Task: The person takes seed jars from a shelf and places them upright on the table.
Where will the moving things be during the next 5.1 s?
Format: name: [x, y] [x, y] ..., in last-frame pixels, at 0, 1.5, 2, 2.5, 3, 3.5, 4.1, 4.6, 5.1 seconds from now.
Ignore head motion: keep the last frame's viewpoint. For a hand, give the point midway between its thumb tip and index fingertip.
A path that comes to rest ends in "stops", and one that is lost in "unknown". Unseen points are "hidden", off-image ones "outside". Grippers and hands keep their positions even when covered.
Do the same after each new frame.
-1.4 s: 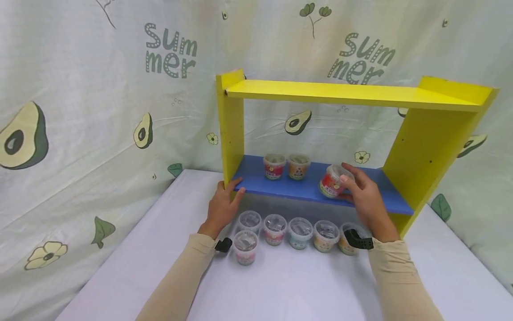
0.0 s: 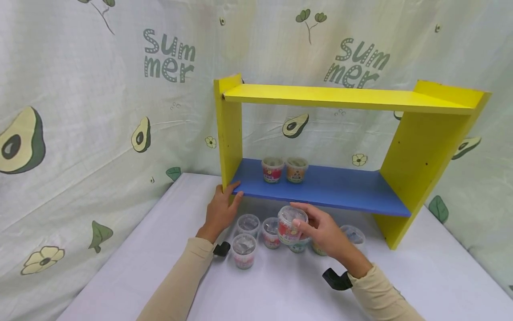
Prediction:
clear seed jar with red label: [291, 225] [274, 250] [272, 255] [273, 257] [272, 256] stops
right hand: [294, 216] [273, 241] [271, 245] stops

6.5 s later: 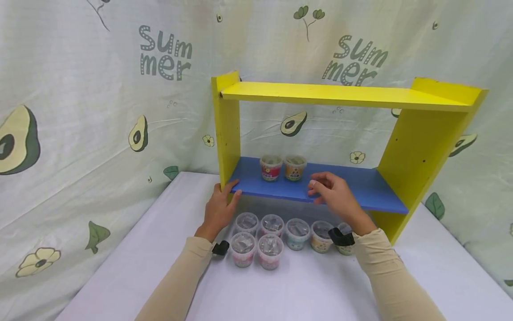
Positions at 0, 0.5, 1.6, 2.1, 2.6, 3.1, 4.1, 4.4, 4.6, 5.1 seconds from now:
clear seed jar with orange label: [295, 168] [295, 168] [295, 168] [294, 169] [299, 170] [302, 168] [312, 179] [315, 185] [312, 190] [311, 207]
right hand: [313, 180] [312, 159] [301, 160] [300, 160] [306, 162] [311, 160] [323, 171] [325, 177] [323, 184] [319, 201]

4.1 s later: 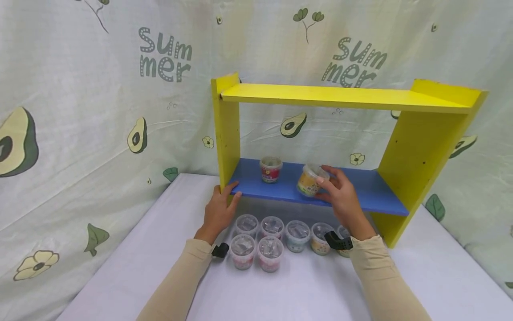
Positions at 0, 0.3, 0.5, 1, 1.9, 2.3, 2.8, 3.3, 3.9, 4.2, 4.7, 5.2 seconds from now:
clear seed jar with orange label: [312, 180] [315, 187] [312, 192] [311, 209] [308, 233] [306, 241] [303, 254] [300, 258] stops
right hand: [323, 173] [325, 178] [323, 185] [319, 202] [315, 226] [315, 240] [313, 256] [309, 262] [306, 266] [305, 264] stops

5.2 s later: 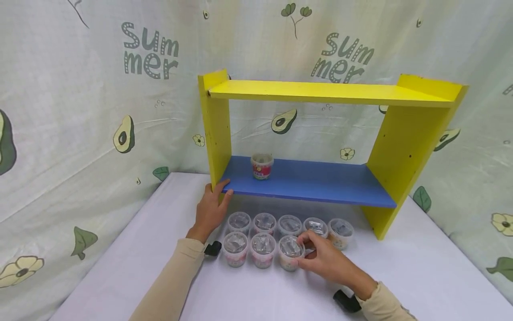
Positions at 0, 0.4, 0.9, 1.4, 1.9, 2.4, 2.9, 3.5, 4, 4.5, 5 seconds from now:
right hand: [297, 256] [303, 245] [306, 239] [310, 229] [310, 209] [304, 186] [295, 172] [278, 163] [269, 159] [258, 165] [265, 160]

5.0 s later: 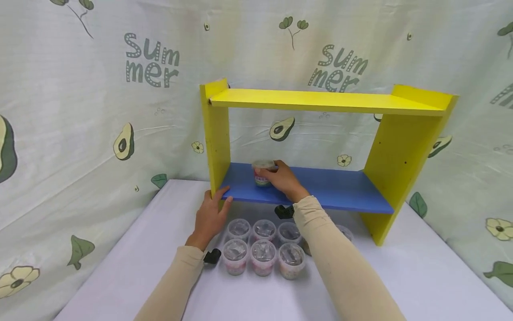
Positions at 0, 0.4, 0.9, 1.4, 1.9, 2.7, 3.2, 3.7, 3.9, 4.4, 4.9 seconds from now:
clear seed jar with red and pink label: [264, 173] [276, 170] [285, 169] [294, 175] [303, 188] [313, 205] [322, 223] [324, 242] [326, 245] [323, 264] [323, 267]
right hand: [263, 166] [276, 163] [285, 162] [295, 169] [305, 183] [316, 203] [326, 221] [328, 235] [330, 239] [328, 259] [327, 265]

